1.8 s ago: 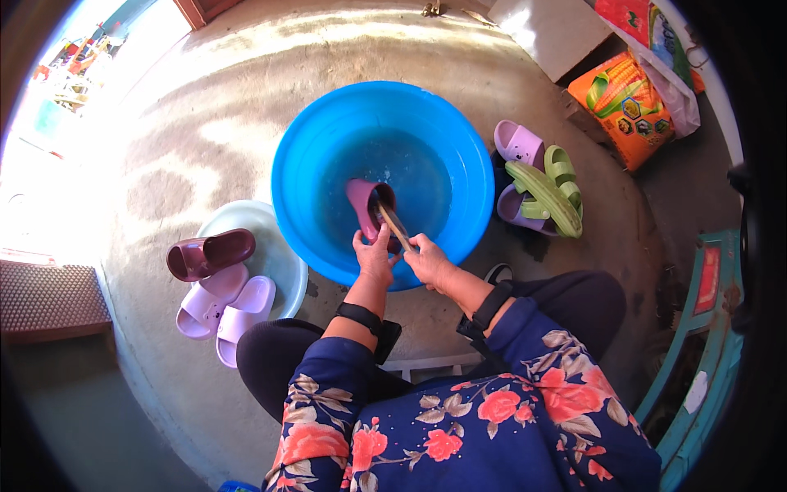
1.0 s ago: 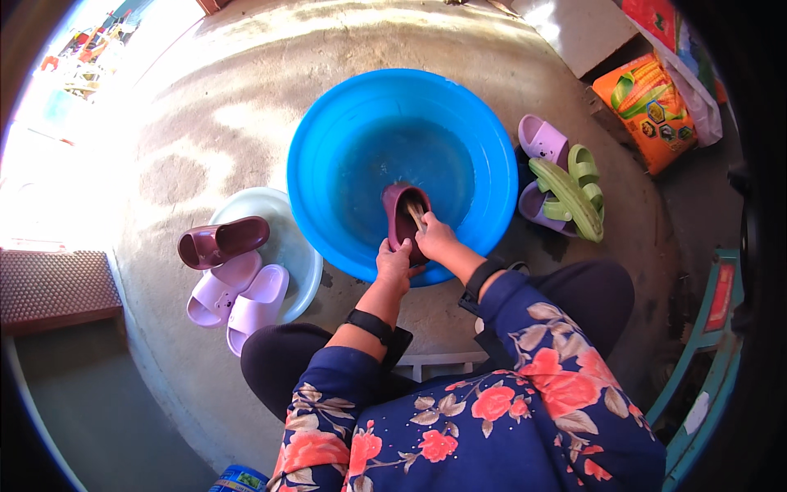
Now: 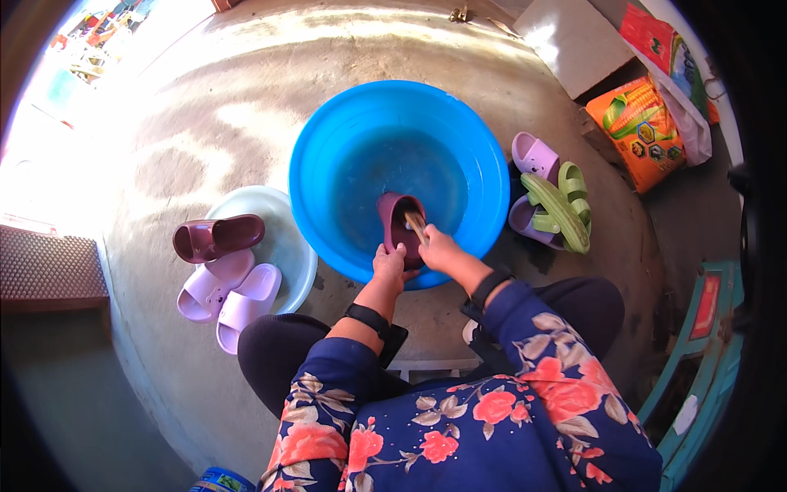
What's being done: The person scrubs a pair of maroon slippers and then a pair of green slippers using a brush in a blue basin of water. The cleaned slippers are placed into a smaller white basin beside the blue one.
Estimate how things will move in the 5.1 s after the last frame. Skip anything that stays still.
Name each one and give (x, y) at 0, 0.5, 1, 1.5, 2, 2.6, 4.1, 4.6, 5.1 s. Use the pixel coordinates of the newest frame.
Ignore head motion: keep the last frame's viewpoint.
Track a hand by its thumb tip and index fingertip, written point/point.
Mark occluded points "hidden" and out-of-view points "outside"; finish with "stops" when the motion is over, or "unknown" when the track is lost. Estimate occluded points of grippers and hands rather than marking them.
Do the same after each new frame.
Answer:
maroon slipper: (400, 226) (400, 227) (402, 226) (401, 224) (400, 223) (389, 219) (388, 198) (382, 200) (378, 200)
wooden scrub brush: (418, 230) (411, 240) (428, 254) (425, 245) (419, 234) (405, 237) (449, 225) (415, 238) (401, 241)
left hand: (400, 244)/(397, 242) (399, 244)/(396, 242) (403, 242)/(397, 239) (402, 242)/(395, 238) (400, 242)/(396, 237) (389, 237)/(388, 236) (391, 238)/(372, 228) (382, 235)/(376, 234) (378, 232)/(378, 234)
right hand: (418, 244)/(423, 231) (421, 270)/(425, 254) (441, 284)/(443, 268) (436, 273)/(441, 256) (422, 258)/(428, 243) (417, 268)/(421, 252) (464, 247)/(461, 237) (438, 267)/(439, 251) (421, 276)/(422, 259)

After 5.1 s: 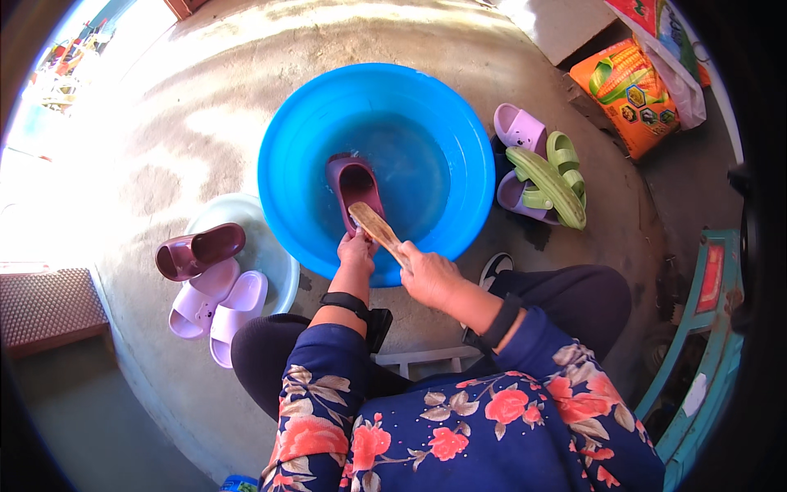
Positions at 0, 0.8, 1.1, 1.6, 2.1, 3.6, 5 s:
maroon slipper: (357, 192) (372, 190) (366, 198) (379, 184) (395, 185) (363, 202) (351, 203)
wooden scrub brush: (381, 235) (394, 235) (396, 212) (421, 141) (374, 132) (382, 183) (382, 212)
left hand: (360, 225)/(360, 227) (355, 223)/(358, 225) (364, 224)/(365, 227) (369, 227)/(364, 217) (370, 231)/(365, 213) (377, 213)/(395, 222) (380, 216)/(357, 225)
right hand: (405, 270)/(406, 252) (427, 270)/(421, 250) (419, 246)/(417, 225) (458, 192)/(459, 173) (422, 169)/(418, 148) (382, 236)/(387, 220) (385, 250)/(393, 235)

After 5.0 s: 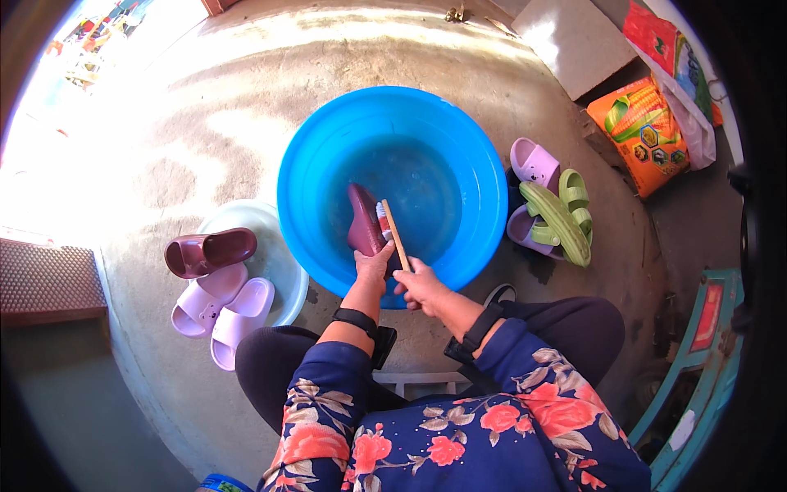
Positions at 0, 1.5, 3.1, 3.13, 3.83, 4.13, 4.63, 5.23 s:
maroon slipper: (365, 223) (377, 217) (402, 230) (403, 229) (404, 233) (410, 232) (401, 238) (396, 234)
wooden scrub brush: (395, 235) (384, 245) (449, 194) (446, 192) (439, 209) (393, 243) (442, 215) (389, 238)
left hand: (392, 239)/(368, 244) (393, 257)/(352, 235) (385, 274)/(371, 241) (385, 274)/(371, 241) (396, 267)/(376, 251) (391, 252)/(373, 244) (378, 241)/(365, 237) (366, 243)/(360, 241)
right hand: (395, 272)/(403, 258) (416, 277)/(407, 257) (456, 226)/(458, 208) (455, 227)/(456, 209) (450, 242)/(452, 221) (418, 278)/(414, 254) (447, 241)/(450, 223) (414, 277)/(410, 254)

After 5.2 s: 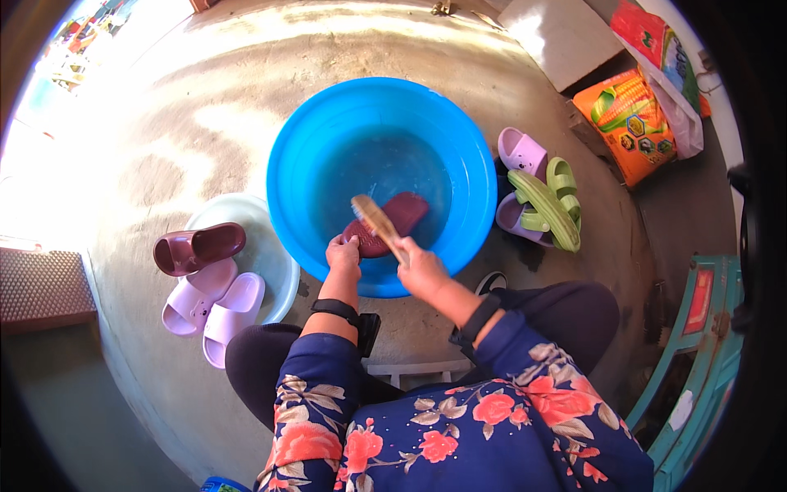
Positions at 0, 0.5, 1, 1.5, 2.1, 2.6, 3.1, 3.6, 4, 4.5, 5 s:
maroon slipper: (386, 224) (373, 225) (371, 223) (386, 227) (390, 229) (389, 229) (391, 227) (375, 219) (378, 219) (371, 205) (360, 211)
wooden scrub brush: (380, 228) (429, 213) (390, 225) (430, 197) (409, 204) (399, 212) (420, 198) (432, 185) (417, 183) (435, 171) (416, 207)
left hand: (356, 234)/(350, 232) (351, 232)/(341, 233) (342, 232)/(345, 231) (346, 234)/(349, 235) (370, 239)/(370, 239) (380, 245)/(361, 263) (367, 249)/(365, 234) (348, 250)/(340, 231) (347, 251)/(342, 230) (343, 248)/(332, 226) (348, 241)/(335, 229)
right hand: (406, 265)/(402, 242) (427, 241)/(436, 224) (410, 269)/(411, 243) (429, 224)/(437, 207) (411, 243)/(419, 217) (412, 259)/(415, 228) (432, 233)/(433, 211) (435, 216)/(441, 197) (431, 224)/(433, 198) (443, 218)/(442, 195) (424, 238)/(425, 219)

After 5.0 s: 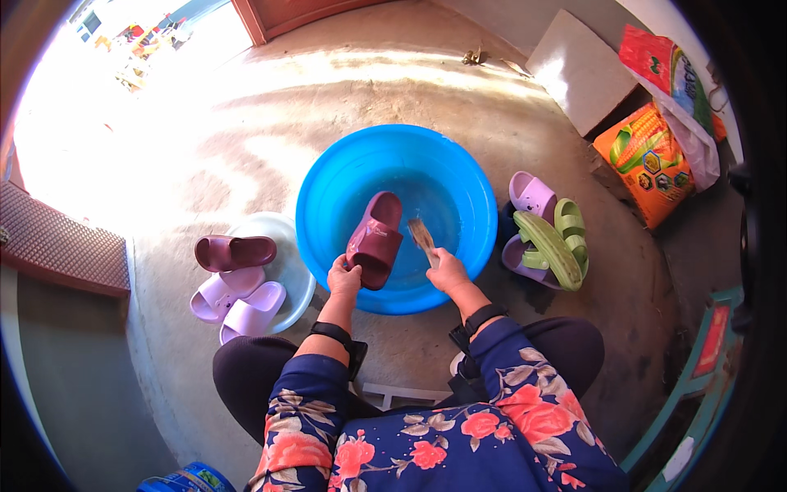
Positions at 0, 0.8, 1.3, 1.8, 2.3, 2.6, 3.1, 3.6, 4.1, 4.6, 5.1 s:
maroon slipper: (375, 240) (383, 247) (393, 247) (405, 259) (405, 261) (403, 260) (420, 256) (391, 259) (386, 256) (378, 254) (394, 260)
wooden scrub brush: (424, 241) (396, 229) (385, 251) (445, 222) (433, 218) (424, 225) (438, 220) (418, 236) (422, 236) (406, 236) (428, 242)
left hand: (361, 265)/(352, 254) (363, 266)/(356, 250) (367, 267)/(363, 256) (364, 268)/(367, 251) (358, 259)/(368, 243) (359, 255)/(370, 238) (397, 254)/(391, 266) (376, 271)/(375, 260) (366, 269)/(369, 261) (365, 267)/(370, 261) (380, 275)/(369, 262)
right hand: (429, 269)/(433, 253) (420, 269)/(417, 246) (409, 287)/(407, 266) (454, 256)/(461, 237) (459, 261)/(465, 245) (452, 269)/(460, 251) (438, 262)/(455, 253) (429, 265)/(434, 269) (434, 260)/(436, 248) (421, 263)/(425, 250) (440, 261)/(442, 251)

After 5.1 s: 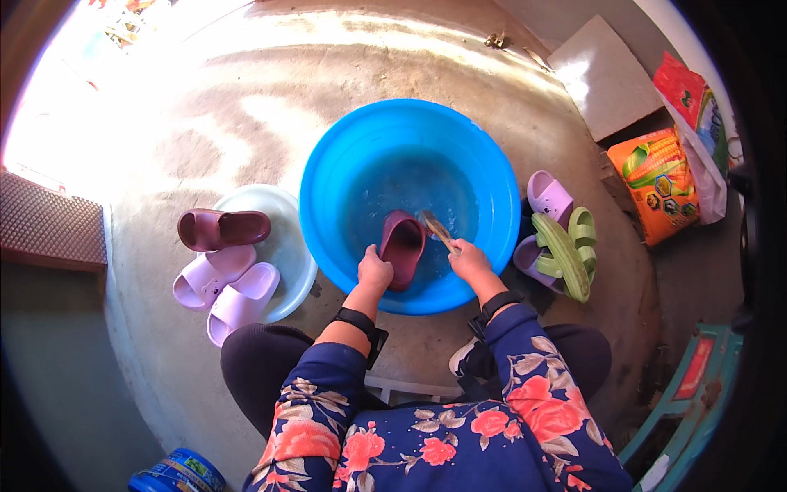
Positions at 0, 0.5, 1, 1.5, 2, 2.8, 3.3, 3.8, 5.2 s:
maroon slipper: (402, 248) (408, 251) (404, 243) (415, 235) (415, 245) (402, 235) (407, 237) (428, 221) (412, 251)
wooden scrub brush: (440, 232) (434, 225) (426, 222) (411, 234) (426, 236) (449, 228) (430, 215) (482, 172) (422, 195)
left hand: (386, 263)/(374, 247) (390, 267)/(385, 255) (391, 267)/(377, 245) (392, 263)/(393, 248) (388, 260)/(391, 246) (379, 258)/(376, 241) (383, 257)/(381, 241) (397, 254)/(391, 231) (402, 236)/(391, 224)
right hand: (452, 255)/(454, 243) (449, 251)/(449, 236) (444, 251)/(445, 235) (437, 263)/(438, 247) (445, 266)/(446, 250) (453, 260)/(456, 240) (442, 254)/(442, 229) (478, 218)/(488, 212) (437, 248)/(446, 229)

